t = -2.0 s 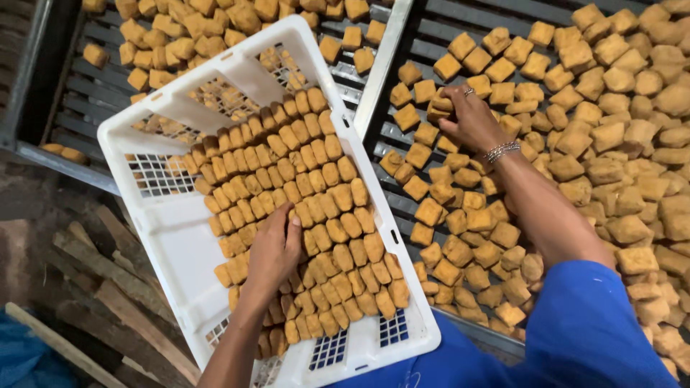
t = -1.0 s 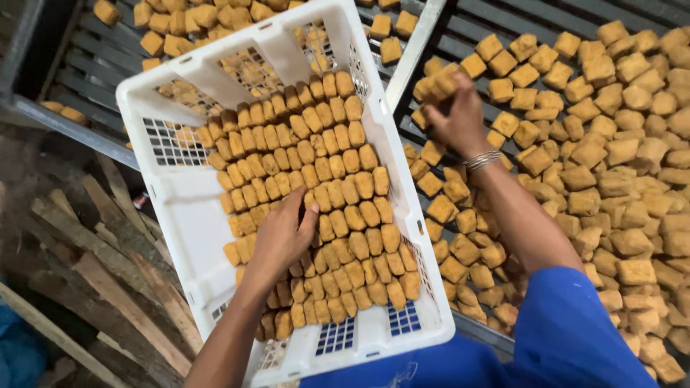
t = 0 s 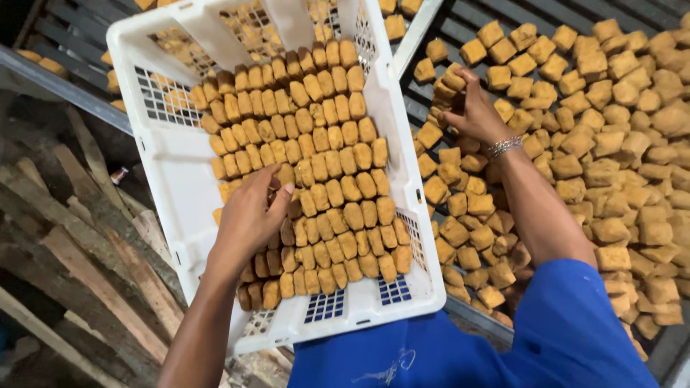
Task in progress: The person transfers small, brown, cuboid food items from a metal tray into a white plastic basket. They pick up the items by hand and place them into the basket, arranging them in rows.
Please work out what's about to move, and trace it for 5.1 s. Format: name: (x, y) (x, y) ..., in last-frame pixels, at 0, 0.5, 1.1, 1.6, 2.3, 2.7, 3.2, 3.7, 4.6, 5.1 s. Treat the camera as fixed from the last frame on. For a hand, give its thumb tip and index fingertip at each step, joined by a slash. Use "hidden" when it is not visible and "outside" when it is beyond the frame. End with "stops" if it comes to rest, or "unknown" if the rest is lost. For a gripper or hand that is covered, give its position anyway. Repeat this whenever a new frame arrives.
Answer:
bunch of fried tofu cubes: (448, 88) (476, 17) (230, 165) (248, 159) hidden hidden hidden hidden hidden hidden
bunch of fried tofu cubes: hidden hidden hidden hidden (542, 122) (526, 127) (537, 142) (500, 140) (488, 83) (443, 105)
left hand: (289, 185)/(277, 165) (267, 183)/(257, 162) (194, 141)/(193, 130) (258, 163)/(248, 183) (226, 160)/(203, 146) (202, 160)/(182, 150) (197, 159)/(183, 151) (199, 158)/(186, 150) stops
right hand: (439, 115)/(457, 68) (459, 63)/outside (267, 178)/(228, 153) (276, 176)/(263, 166) (537, 131)/(541, 132) (540, 132)/(539, 126) (530, 155)/(543, 147) (490, 162)/(501, 140) (475, 102)/(501, 69) (437, 134)/(447, 92)

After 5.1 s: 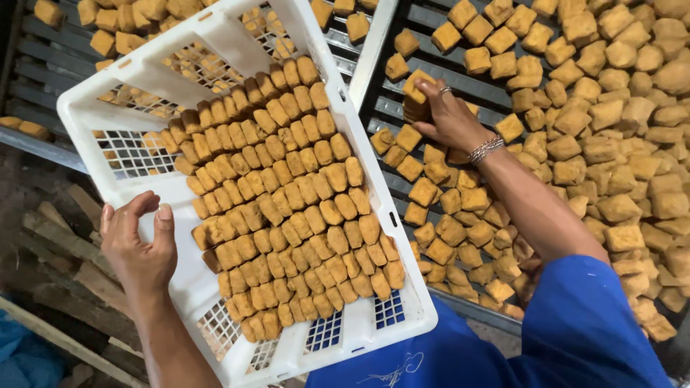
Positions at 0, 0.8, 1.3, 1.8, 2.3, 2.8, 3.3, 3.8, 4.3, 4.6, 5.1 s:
bunch of fried tofu cubes: (417, 95) (261, 155) (267, 160) (283, 169) (283, 169) (283, 169) (283, 169) (283, 169) hidden hidden hidden
bunch of fried tofu cubes: hidden hidden hidden hidden (432, 164) (420, 183) (399, 209) (395, 170) (412, 127) (412, 84) (177, 200)
left hand: (165, 205)/(152, 201) (248, 163)/(244, 157) (256, 178)/(254, 161) (264, 179)/(258, 156) (263, 178)/(257, 158) (264, 179)/(257, 157) (263, 179)/(254, 157) (263, 181)/(256, 158) (264, 183)/(258, 170) (260, 183)/(251, 175) (285, 225)/(279, 227)
right hand: (416, 125)/(419, 81) (285, 163)/(280, 153) (289, 155)/(275, 152) (427, 176)/(408, 171) (429, 190)/(429, 179) (413, 201)/(423, 186) (403, 229)/(403, 206) (401, 187)/(394, 168) (407, 149)/(408, 122) (400, 114)/(421, 69) (210, 188)/(173, 195)

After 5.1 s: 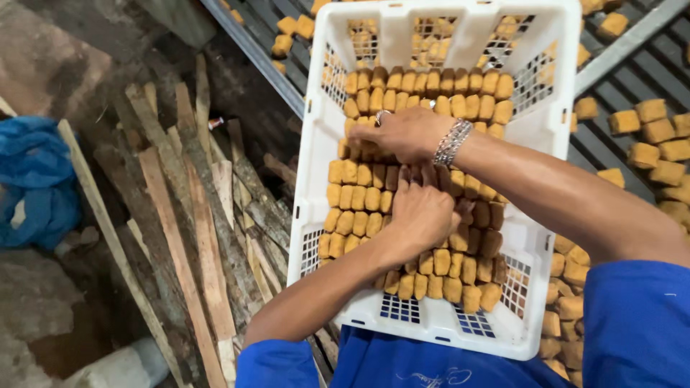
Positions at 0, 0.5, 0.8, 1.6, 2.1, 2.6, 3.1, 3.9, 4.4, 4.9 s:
bunch of fried tofu cubes: (358, 138) (376, 134) hidden hidden hidden hidden hidden hidden hidden hidden
bunch of fried tofu cubes: hidden hidden hidden (599, 234) (616, 184) (646, 144) (644, 110) (622, 93) hidden hidden
left hand: (451, 208)/(435, 207) (384, 106)/(356, 139) (397, 132)/(356, 141) (330, 105)/(326, 98) (327, 108)/(322, 102) (328, 105)/(323, 102) (329, 106)/(326, 104) (336, 104)/(333, 98) (357, 108)/(351, 95) (365, 103)/(361, 92)
right hand: (391, 143)/(357, 132) (399, 147)/(376, 139) (465, 118)/(454, 89) (597, 241)/(608, 237) (595, 201)/(619, 187) (624, 155)/(672, 140) (621, 127)/(667, 108) (590, 106)/(654, 93) unknown

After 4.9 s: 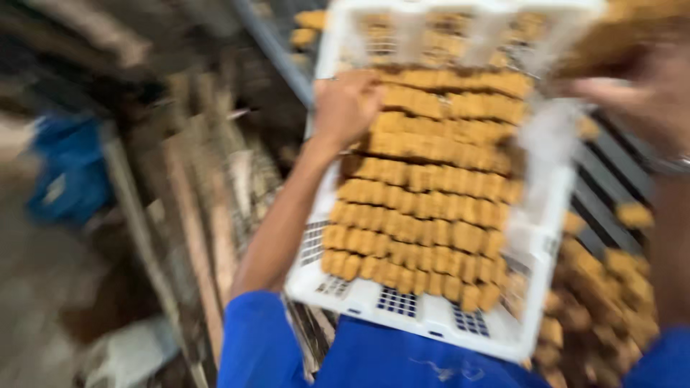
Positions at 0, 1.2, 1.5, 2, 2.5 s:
left hand: (381, 90)/(377, 79) (458, 113)/(443, 120) (593, 83)/(593, 59) (648, 307)/(675, 298) outside

